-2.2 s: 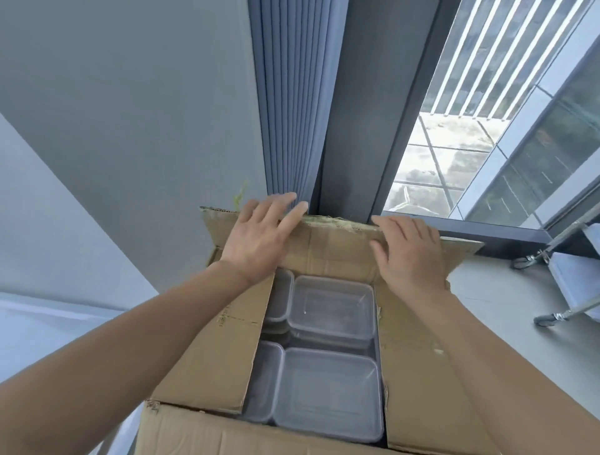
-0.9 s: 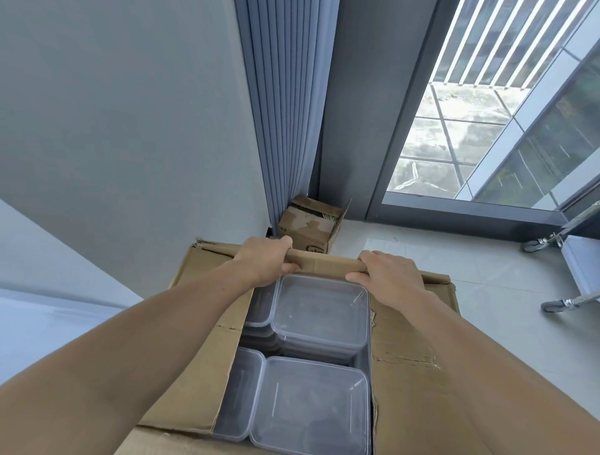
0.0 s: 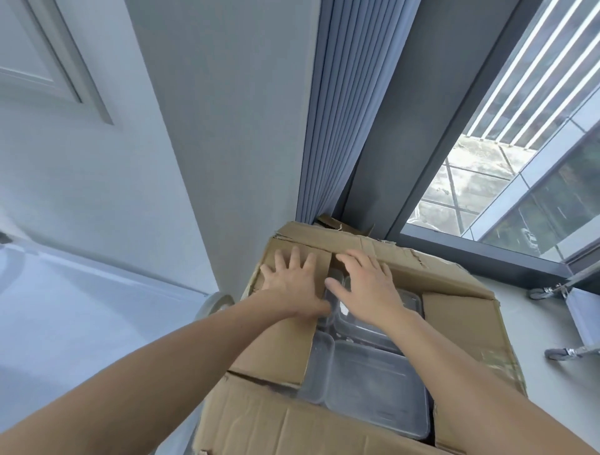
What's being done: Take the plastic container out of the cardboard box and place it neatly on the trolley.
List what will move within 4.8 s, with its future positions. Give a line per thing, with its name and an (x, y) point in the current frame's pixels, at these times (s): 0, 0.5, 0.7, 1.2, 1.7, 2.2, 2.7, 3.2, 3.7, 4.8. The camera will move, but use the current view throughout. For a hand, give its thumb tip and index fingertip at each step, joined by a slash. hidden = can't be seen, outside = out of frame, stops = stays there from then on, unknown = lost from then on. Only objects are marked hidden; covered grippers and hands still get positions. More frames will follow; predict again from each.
cardboard box: (356, 352) (352, 354) (348, 355) (352, 353) (360, 354) (362, 357) (368, 359) (370, 356) (336, 349) (337, 356)
left hand: (328, 304)/(312, 255) (242, 231)/(247, 217) (208, 237)/(216, 222) (210, 276)/(196, 250) (214, 300)/(209, 318) (258, 302)/(235, 311) (253, 295)/(244, 309) (252, 306)/(239, 319) (216, 300)/(208, 311) (386, 313)/(389, 293)
right hand: (328, 275)/(336, 252) (258, 285)/(268, 273) (230, 291)/(242, 291) (224, 304)/(244, 311) (222, 319)/(245, 316) (229, 342)/(243, 326) (250, 424)/(257, 394) (251, 409)/(262, 402) (205, 401)/(224, 395) (415, 362)/(425, 323)

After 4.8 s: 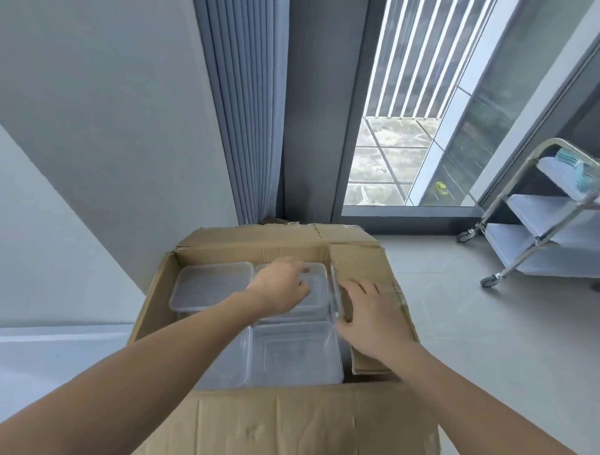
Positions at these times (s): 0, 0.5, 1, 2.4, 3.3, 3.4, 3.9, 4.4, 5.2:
cardboard box: (277, 333) (286, 327) (288, 329) (285, 347) (289, 329) stops
clear plastic container: (223, 361) (223, 361) (223, 361) (223, 361) (222, 346) (221, 345) (223, 302) (181, 272) (164, 282)
clear plastic container: (212, 286) (212, 286) (212, 286) (212, 286) (212, 286) (212, 286) (212, 286) (212, 286) (211, 306)
left hand: (305, 281)/(307, 264) (406, 285)/(416, 270) (394, 293)/(409, 294) (264, 302)/(276, 283) (163, 324)/(175, 306) (165, 324)/(177, 306) (158, 291)/(149, 269) (149, 276)/(149, 267) (131, 279)/(129, 275)
right hand: (335, 313)/(339, 279) (486, 295)/(465, 283) (418, 329)/(423, 335) (371, 321)/(388, 306) (219, 333)/(233, 318) (222, 332)/(234, 327) (233, 286)/(241, 291) (201, 259)/(205, 278) (205, 315)/(226, 276)

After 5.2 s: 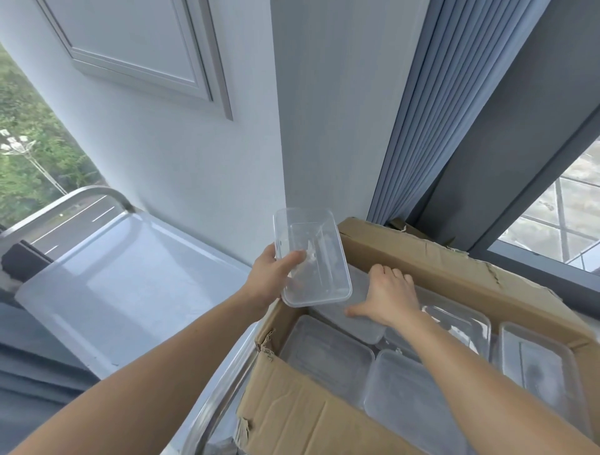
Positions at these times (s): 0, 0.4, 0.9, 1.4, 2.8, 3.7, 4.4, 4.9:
clear plastic container: (311, 257) (296, 253) (211, 311) outside outside (42, 259) (69, 270) (73, 259)
clear plastic container: (352, 305) (360, 297) (305, 346) outside outside (94, 241) (130, 228) (130, 225)
left hand: (301, 252)/(297, 245) (287, 252)/(276, 246) (184, 328)/(188, 311) outside outside (3, 239)/(10, 245) (37, 251)/(42, 248) (34, 236)/(48, 239)
right hand: (341, 310)/(371, 280) (356, 290)/(387, 282) (321, 324)/(337, 306) outside/(17, 445) outside (86, 241)/(98, 238) (119, 229)/(131, 239) (117, 226)/(121, 237)

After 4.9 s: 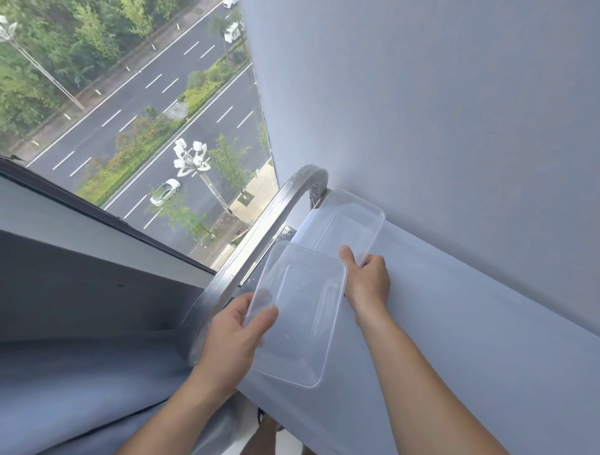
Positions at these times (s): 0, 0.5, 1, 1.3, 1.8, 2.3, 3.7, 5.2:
clear plastic container: (295, 312) (304, 307) (349, 249) (340, 231) (339, 232) (350, 224) stops
left hand: (276, 310)/(279, 297) (282, 303)/(285, 289) (319, 239)/(314, 228) (306, 232)/(307, 228) (305, 235)/(308, 235) (300, 257)/(284, 240) unknown
right hand: (346, 246)/(358, 268) (365, 240)/(365, 262) (374, 224)/(382, 252) (365, 211)/(380, 240) (365, 212)/(368, 240) (383, 230)/(379, 244) unknown

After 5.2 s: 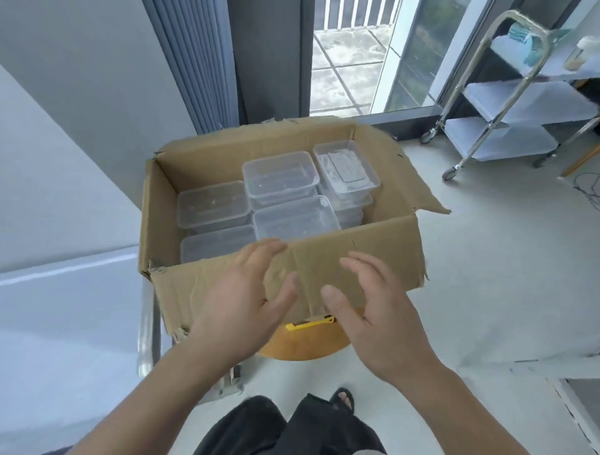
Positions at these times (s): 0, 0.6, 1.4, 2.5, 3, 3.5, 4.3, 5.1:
clear plastic container: (295, 220) (295, 220) (295, 222) (247, 160) (241, 161) (238, 157) (123, 312) hidden
clear plastic container: (280, 175) (280, 175) (280, 175) (280, 175) (291, 180) (286, 189) (223, 226) outside
left hand: (297, 273)/(289, 241) (253, 208)/(248, 191) (254, 206)/(243, 197) (241, 170)/(243, 173) (234, 173)/(235, 173) (230, 172)/(233, 170) (116, 325)/(80, 329) unknown
right hand: (331, 289)/(336, 255) (277, 204)/(285, 186) (285, 211)/(289, 205) (263, 147)/(273, 168) (280, 178)/(282, 150) (279, 190)/(287, 169) (224, 221)/(213, 192) outside

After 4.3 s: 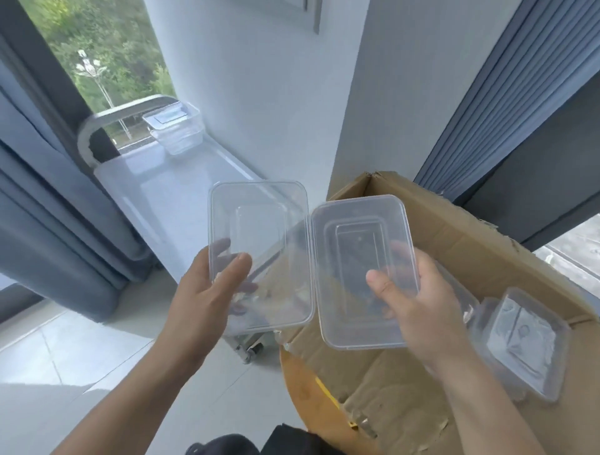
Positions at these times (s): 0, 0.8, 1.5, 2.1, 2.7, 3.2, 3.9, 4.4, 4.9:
clear plastic container: (261, 255) outside outside outside (76, 78) (98, 90) (104, 95) (100, 88) (118, 139)
clear plastic container: (366, 271) outside outside (24, 97) (143, 90) (160, 91) (169, 97) stops
left hand: (250, 257)/(236, 236) outside outside outside (59, 62)/(69, 76) (84, 77)/(90, 87) (94, 86)/(96, 89) (84, 76)/(97, 86) (105, 129)/(108, 137)
right hand: (371, 269)/(386, 243) outside/(25, 248) outside/(25, 131) (21, 91)/(59, 92) (150, 94)/(154, 97) (164, 92)/(169, 101) (170, 97)/(178, 111) (127, 78)/(152, 92) (122, 133)/(141, 144)

